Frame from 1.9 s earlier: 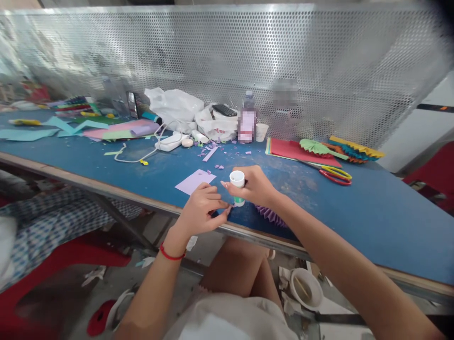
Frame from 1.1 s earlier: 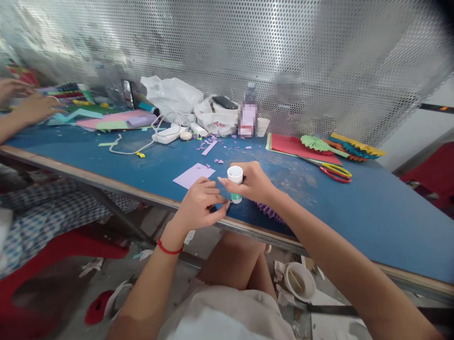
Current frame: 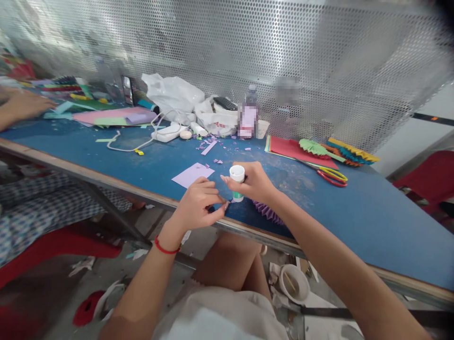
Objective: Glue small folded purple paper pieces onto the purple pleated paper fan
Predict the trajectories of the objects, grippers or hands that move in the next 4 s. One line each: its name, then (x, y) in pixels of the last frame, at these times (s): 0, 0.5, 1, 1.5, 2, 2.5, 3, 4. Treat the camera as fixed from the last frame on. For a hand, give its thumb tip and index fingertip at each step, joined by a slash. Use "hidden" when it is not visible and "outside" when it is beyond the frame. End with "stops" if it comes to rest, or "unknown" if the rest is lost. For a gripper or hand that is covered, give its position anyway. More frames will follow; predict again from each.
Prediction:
white and green glue stick: (238, 183) (236, 184) (236, 184) (237, 182) (236, 184) (235, 184) (237, 183) (242, 174)
left hand: (227, 202)/(224, 208) (226, 202)/(223, 209) (226, 202)/(222, 209) (226, 202)/(223, 209) (225, 202)/(223, 208) (226, 202)/(221, 209) (226, 202)/(221, 210) (225, 195)/(223, 199)
right hand: (222, 178)/(242, 181) (221, 182)/(240, 183) (221, 180)/(240, 182) (223, 178)/(241, 180) (221, 180)/(240, 182) (221, 179)/(240, 182) (222, 178)/(241, 181) (228, 168)/(246, 174)

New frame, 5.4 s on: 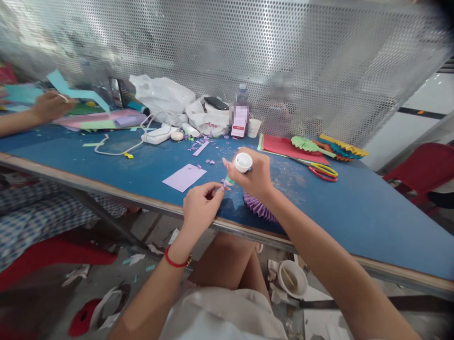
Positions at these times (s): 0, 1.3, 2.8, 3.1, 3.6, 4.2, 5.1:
white and green glue stick: (238, 168) (238, 168) (228, 175) (222, 180) (219, 183) stops
small folded purple paper piece: (226, 185) (226, 186) (219, 200) stops
left hand: (222, 188)/(224, 193) (225, 188)/(224, 191) (208, 207)/(216, 200) (208, 208)/(214, 204) (207, 209)/(212, 205) stops
right hand: (226, 162)/(240, 169) (225, 161)/(239, 170) (211, 171)/(231, 177) (204, 178)/(227, 180) (200, 182)/(225, 182) (196, 185)/(221, 182) (196, 185)/(221, 181)

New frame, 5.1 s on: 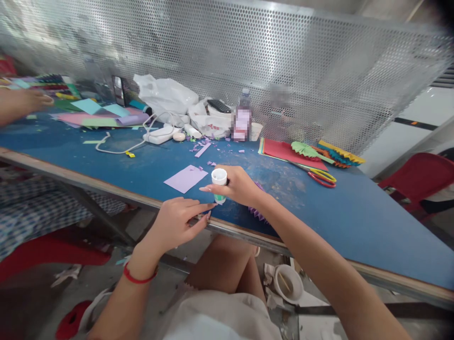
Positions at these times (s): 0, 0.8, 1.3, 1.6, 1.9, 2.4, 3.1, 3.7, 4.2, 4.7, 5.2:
white and green glue stick: (219, 185) (219, 185) (219, 186) (222, 187) (243, 174) (244, 173) (245, 178) (239, 182) (238, 183) (255, 178) (286, 191)
purple pleated paper fan: (258, 210) (258, 210) (258, 210) (258, 210) (258, 210) (258, 210) (258, 210) (258, 210) (258, 210) (258, 210) (265, 198)
small folded purple paper piece: (219, 203) (219, 203) (219, 202) (220, 203) (219, 203) (220, 203) (220, 194) (223, 197) (224, 199) (239, 193) (267, 200)
left hand: (207, 213)/(214, 208) (207, 212)/(215, 208) (207, 211)/(215, 207) (208, 212)/(215, 208) (211, 207)/(214, 206) (219, 201)/(210, 206) (222, 194)/(213, 196) (222, 197)/(216, 198) (224, 199)/(218, 199) (216, 187)/(208, 192) (255, 211)/(258, 189)
right hand: (200, 187)/(224, 184) (202, 187)/(224, 185) (201, 187)/(225, 185) (204, 189)/(228, 187) (226, 167)/(243, 176) (227, 164)/(246, 172) (229, 191)/(228, 187) (228, 194)/(228, 191) (229, 195)/(230, 192) (244, 187)/(248, 186) (272, 197)/(275, 199)

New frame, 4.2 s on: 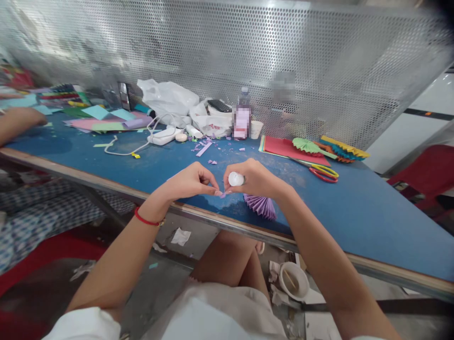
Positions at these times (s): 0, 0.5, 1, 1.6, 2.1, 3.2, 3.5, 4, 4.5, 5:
white and green glue stick: (236, 179) (252, 174) (282, 186) (281, 192) (273, 202) (280, 197) (283, 204) (273, 212) (273, 210) (278, 205)
purple pleated paper fan: (260, 204) (260, 204) (260, 196) (260, 204) (257, 201) (256, 197) (257, 199) (255, 197) (254, 194) (252, 194)
small folded purple paper piece: (223, 195) (236, 188) (264, 195) (260, 198) (255, 204) (255, 205) hidden hidden hidden (248, 201)
left hand: (222, 195)/(217, 195) (214, 184)/(207, 189) (254, 206)/(256, 185) (249, 217)/(262, 204) (245, 212)/(256, 196) (247, 206)/(251, 210) (244, 205)/(246, 205) (242, 210)/(247, 211) (242, 200)/(245, 204) (241, 203)/(248, 201)
right hand: (227, 191)/(228, 188) (242, 183)/(245, 182) (269, 192)/(272, 194) (266, 194)/(270, 198) (262, 201)/(264, 206) (266, 196)/(270, 201) (268, 214)/(263, 205) (258, 209)/(257, 212) (261, 203)/(259, 212) (265, 202)/(258, 207)

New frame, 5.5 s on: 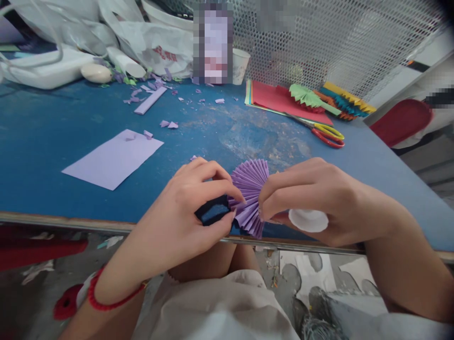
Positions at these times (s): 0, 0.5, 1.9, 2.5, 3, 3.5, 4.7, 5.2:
white and green glue stick: (308, 219) (307, 215) (290, 192) (289, 189) (285, 190) (291, 193) (300, 180) (299, 180)
purple pleated paper fan: (250, 196) (254, 199) (251, 197) (250, 196) (250, 196) (250, 197) (265, 191) (266, 191)
left hand: (231, 205)/(243, 204) (229, 203)/(242, 207) (184, 158)/(184, 165) (199, 118)/(198, 118) (202, 140)/(209, 146) (200, 99)/(200, 103) (171, 123)/(173, 120) (167, 124)/(169, 120)
right hand: (279, 207)/(269, 222) (287, 213)/(271, 222) (279, 190)/(267, 194) (281, 188)/(268, 192) (280, 189)/(266, 191) (282, 203)/(255, 195) (280, 201)/(280, 191) (278, 200)/(277, 190)

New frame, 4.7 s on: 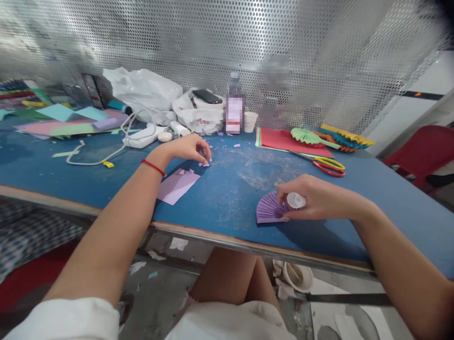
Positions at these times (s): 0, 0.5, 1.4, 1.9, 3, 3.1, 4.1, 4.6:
white and green glue stick: (296, 200) (295, 200) (295, 201) (294, 202) (294, 204) (295, 204) (294, 203) (304, 197)
small folded purple paper piece: (201, 164) (201, 164) (201, 164) (201, 164) (201, 164) (201, 164) (212, 199) hidden
small folded purple paper piece: (206, 164) (206, 163) (218, 196) (218, 196) (218, 196) (218, 196) (218, 196) (208, 211)
small folded purple paper piece: (181, 173) (181, 173) (181, 173) (183, 173) (230, 192) stops
left hand: (207, 163)/(208, 161) (204, 164)/(205, 161) (221, 176)/(227, 173) (183, 174)/(186, 170) (230, 174)/(229, 171) (228, 176)/(226, 173) (209, 198)/(209, 200) (203, 225)/(215, 221)

